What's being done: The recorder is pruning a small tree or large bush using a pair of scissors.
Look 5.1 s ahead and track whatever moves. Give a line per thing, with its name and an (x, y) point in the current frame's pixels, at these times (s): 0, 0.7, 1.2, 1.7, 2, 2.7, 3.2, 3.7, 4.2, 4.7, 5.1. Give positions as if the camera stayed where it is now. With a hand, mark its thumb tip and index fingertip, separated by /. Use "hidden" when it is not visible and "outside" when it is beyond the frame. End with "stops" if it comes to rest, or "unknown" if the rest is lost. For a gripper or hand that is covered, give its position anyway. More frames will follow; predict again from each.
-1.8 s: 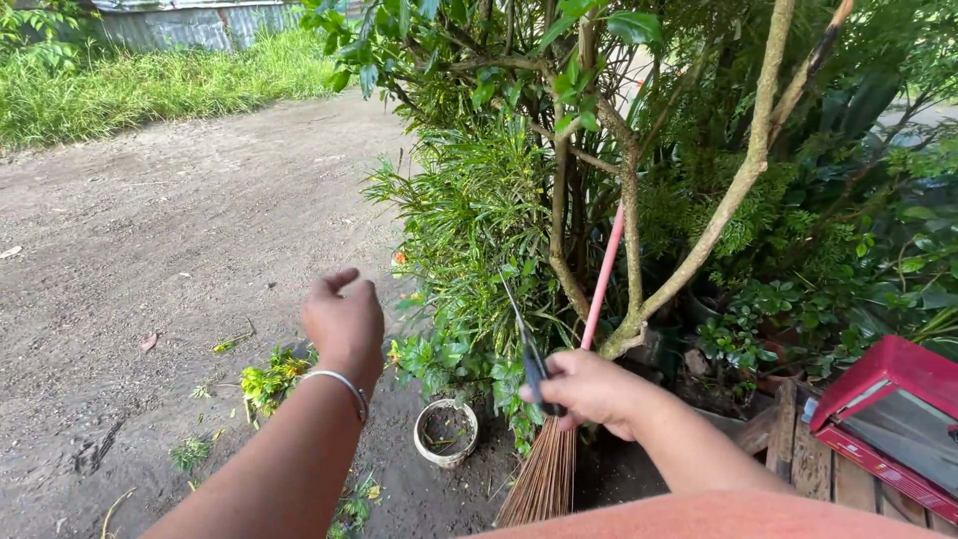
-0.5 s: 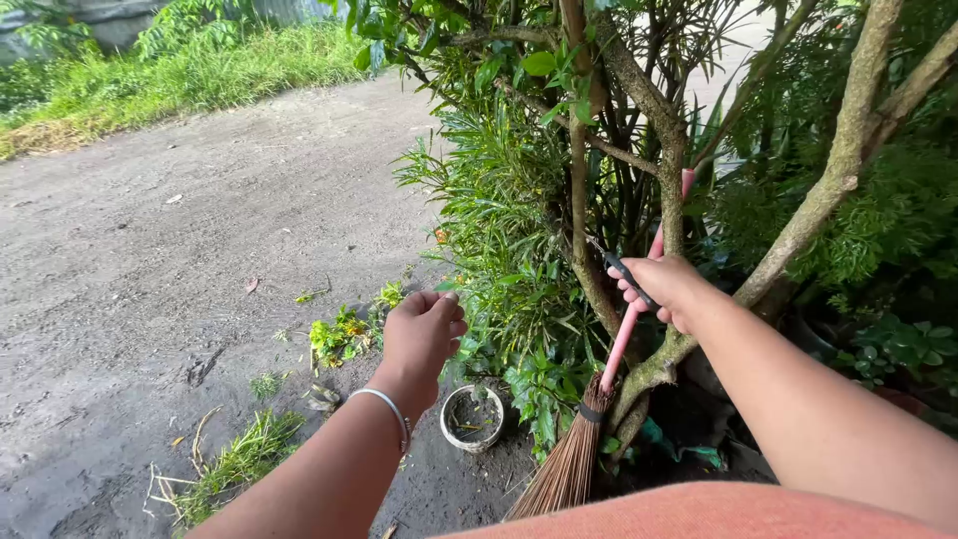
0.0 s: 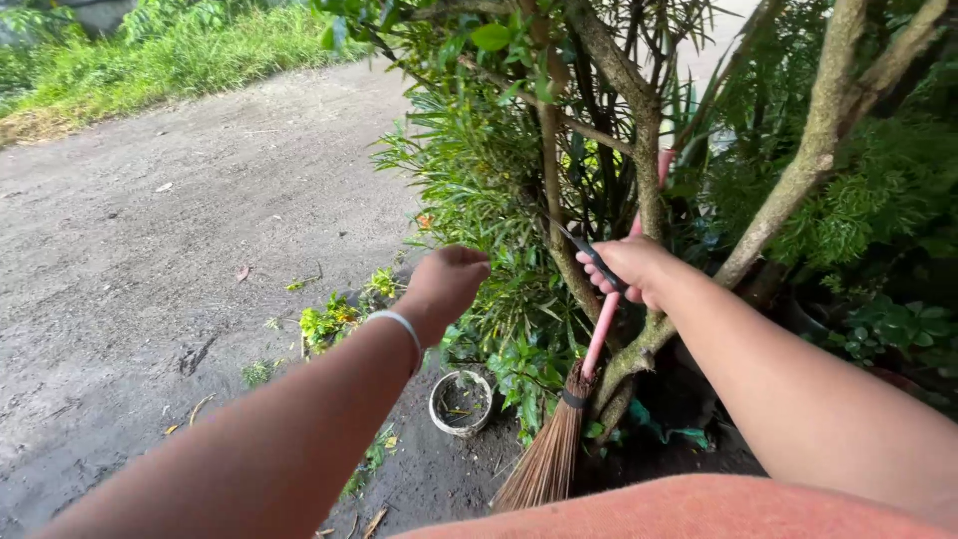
black-handled scissors: (585, 249) (591, 247) (570, 249) (566, 255) (568, 251) (607, 221) (602, 217) (597, 218) (594, 259) (439, 315) (283, 327)
thin forked twig: hidden hidden hidden hidden hidden hidden (508, 229) (496, 227) (453, 248) (386, 278) (167, 326)
left hand: (485, 265)/(484, 261) (512, 254)/(513, 257) (489, 271)/(497, 267) (491, 284)/(505, 271) (520, 270)/(526, 259) (498, 238)/(499, 241) (495, 242)/(494, 245) (490, 243)/(492, 247) (443, 262)/(440, 265) (366, 295)/(371, 298) (173, 342)/(182, 335)
right hand: (580, 253)/(591, 268) (593, 260)/(598, 278) (572, 246)/(571, 269) (566, 250)/(565, 270) (567, 243)/(561, 274) (596, 217)/(591, 246) (598, 212)/(596, 227) (583, 223)/(596, 232) (567, 265)/(574, 286) (410, 313)/(431, 344) (256, 339)/(293, 350)

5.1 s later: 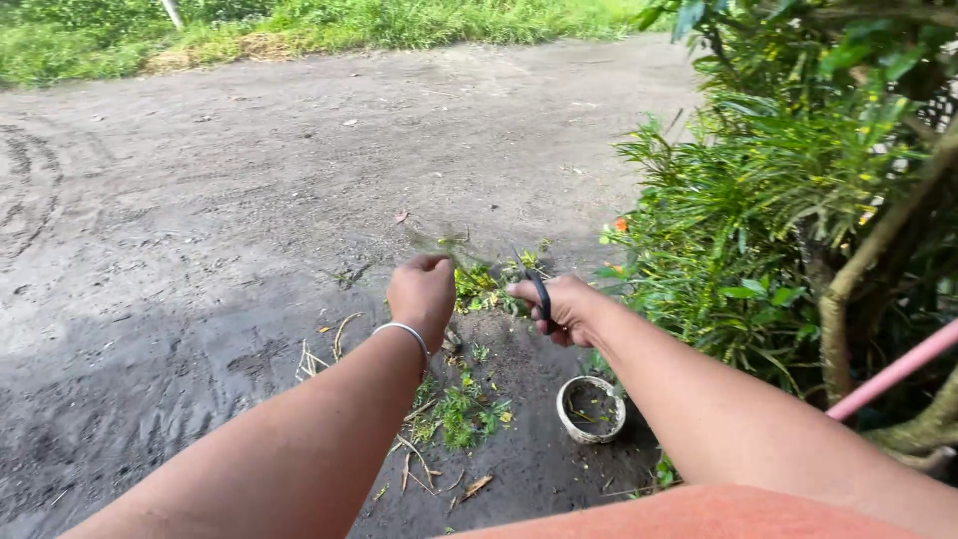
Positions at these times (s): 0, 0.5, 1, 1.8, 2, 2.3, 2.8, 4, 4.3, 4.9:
black-handled scissors: (534, 281) (588, 290) (725, 309) outside outside outside outside outside outside (934, 330)
left hand: (451, 264)/(449, 259) (565, 256)/(567, 279) (767, 328)/(746, 353) (942, 303)/(912, 327) (903, 288)/(890, 294) (821, 222)/(834, 186) (830, 201)/(828, 176) outside (894, 292)/(894, 297) (771, 218)/(775, 223)
right hand: (510, 285)/(534, 305) (568, 311)/(567, 317) (721, 356)/(710, 360) outside outside outside outside outside outside (925, 348)/(906, 353)

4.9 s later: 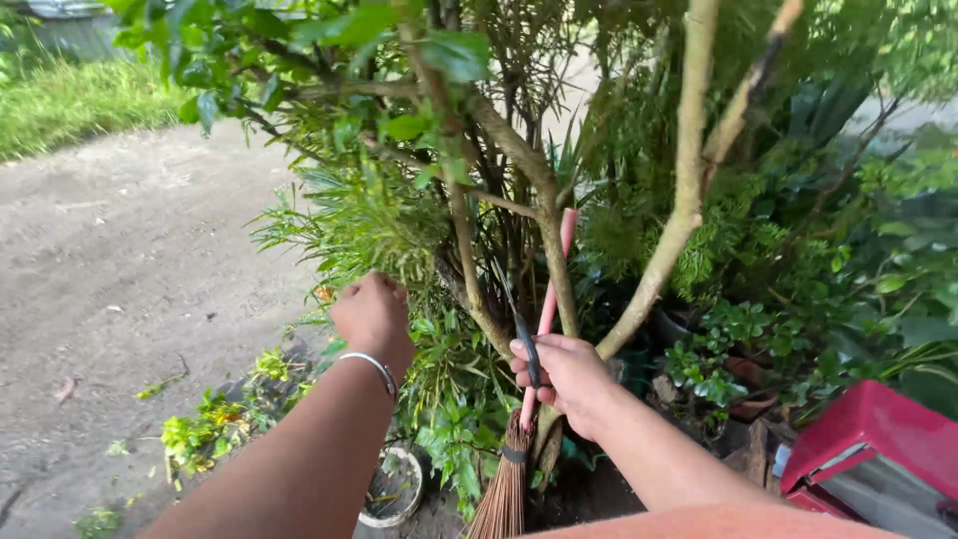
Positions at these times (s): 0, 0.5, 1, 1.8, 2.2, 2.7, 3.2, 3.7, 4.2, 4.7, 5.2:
black-handled scissors: (521, 326) (384, 332) (338, 313) (278, 197) (298, 186) (303, 212) (326, 197) (316, 282) (416, 305) (650, 383) (694, 359)
left hand: (382, 278)/(385, 283) (294, 267)/(294, 267) (274, 255)/(272, 261) (242, 190)/(241, 193) (255, 197)/(262, 196) (244, 214)/(253, 212) (227, 239)/(234, 238) (268, 250)/(262, 249) (378, 260)/(418, 278) (692, 424)/(682, 403) (766, 403)/(719, 375)
right hand: (520, 345)/(515, 352) (386, 358)/(391, 364) (339, 337)/(347, 344) (276, 214)/(286, 228) (290, 196)/(311, 218) (301, 221)/(313, 232) (318, 207)/(331, 220) (315, 299)/(324, 307) (412, 348)/(405, 328) (651, 426)/(649, 410) (685, 421)/(660, 396)

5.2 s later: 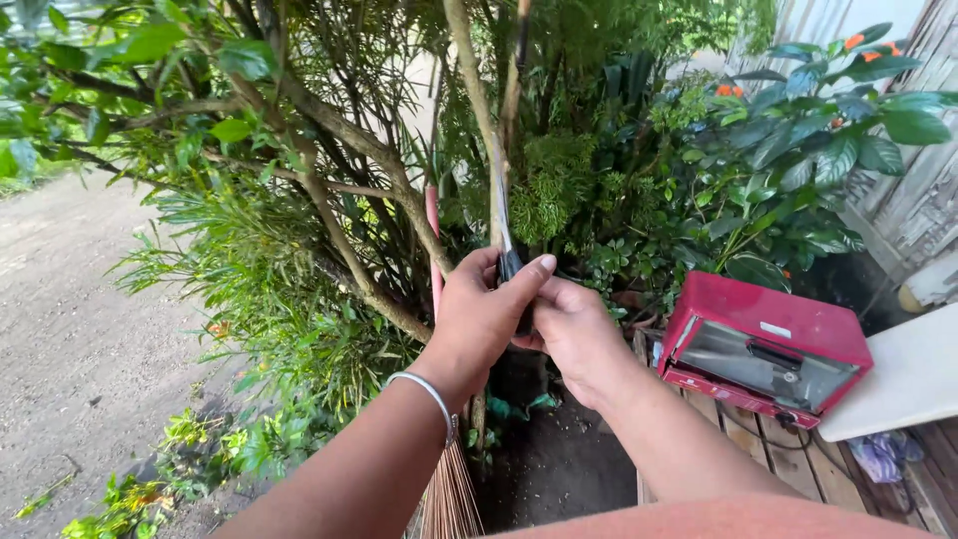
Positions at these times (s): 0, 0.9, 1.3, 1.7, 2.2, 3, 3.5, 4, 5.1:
black-handled scissors: (509, 258) (534, 191) (574, 125) (566, 104) (547, 94) (525, 80) (529, 70) (538, 105) (532, 207)
left hand: (542, 263)/(527, 263) (490, 190)/(499, 195) (546, 51)/(550, 56) outside outside (457, 59)/(450, 63) (453, 71)/(457, 93) (468, 83)/(479, 99) (459, 186)/(459, 188)
right hand: (522, 306)/(501, 295) (528, 218)/(515, 218) (588, 135)/(572, 148) (579, 109)/(565, 123) (563, 97)/(542, 123) (533, 77)/(527, 100) (533, 63)/(529, 87) (542, 105)/(536, 128) (534, 208)/(533, 228)

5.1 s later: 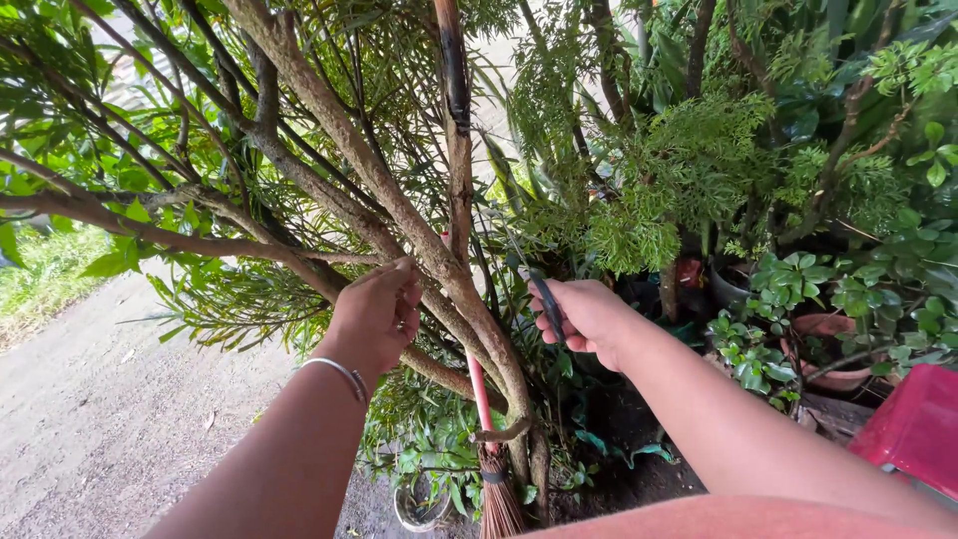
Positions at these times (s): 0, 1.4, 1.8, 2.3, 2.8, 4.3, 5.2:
black-handled scissors: (536, 279) (333, 496) (222, 537) (276, 523) (382, 501) (397, 478) (424, 404)
narrow withered leaf: hidden (254, 434) outside hidden hidden hidden hidden
left hand: (403, 265)/(411, 263) (261, 459)/(254, 471) (3, 534)/(14, 528) (200, 458)/(204, 459) (302, 421)/(304, 429) (315, 466)/(321, 456) (426, 437)/(430, 423)
right hand: (537, 284)/(537, 310) (335, 521)/(338, 522) outside outside (383, 524)/outside (387, 484)/(400, 505) (422, 406)/(431, 425)

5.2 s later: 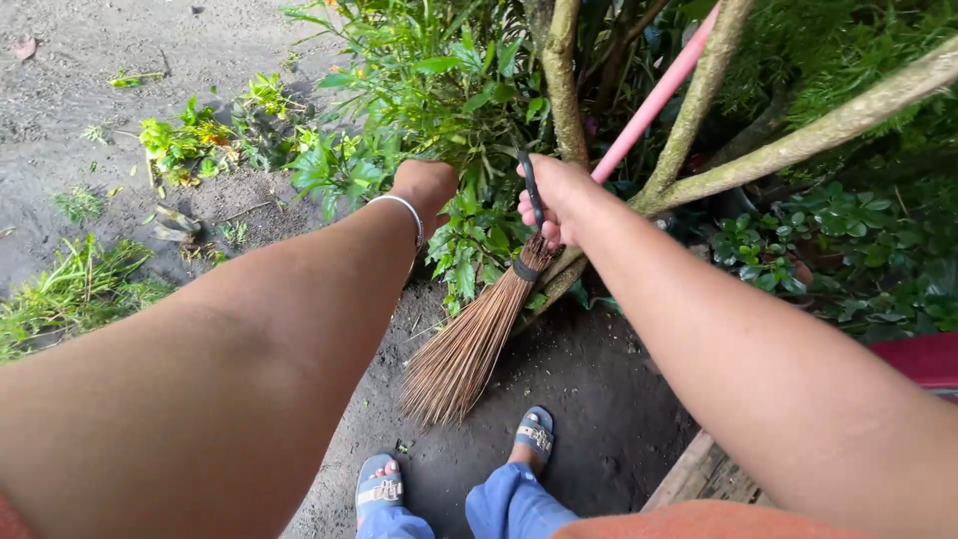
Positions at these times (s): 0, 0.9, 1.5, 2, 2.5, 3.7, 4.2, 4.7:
black-handled scissors: (525, 162) (527, 154) (524, 162) (530, 178) (532, 189) (539, 170) (538, 136) (531, 172)
left hand: (446, 207)/(451, 193) (482, 164)/(468, 146) (469, 175)/(465, 185) (484, 173)/(476, 173) (474, 169)/(462, 177) (460, 190)/(431, 175) (453, 172)/(432, 168) (449, 176)/(425, 173)
right hand: (520, 163)/(524, 192) (523, 152)/(525, 174) (519, 168)/(517, 196) (530, 172)/(525, 198) (539, 176)/(519, 208) (534, 174)/(529, 189) (546, 129)/(533, 147) (520, 175)/(512, 201)

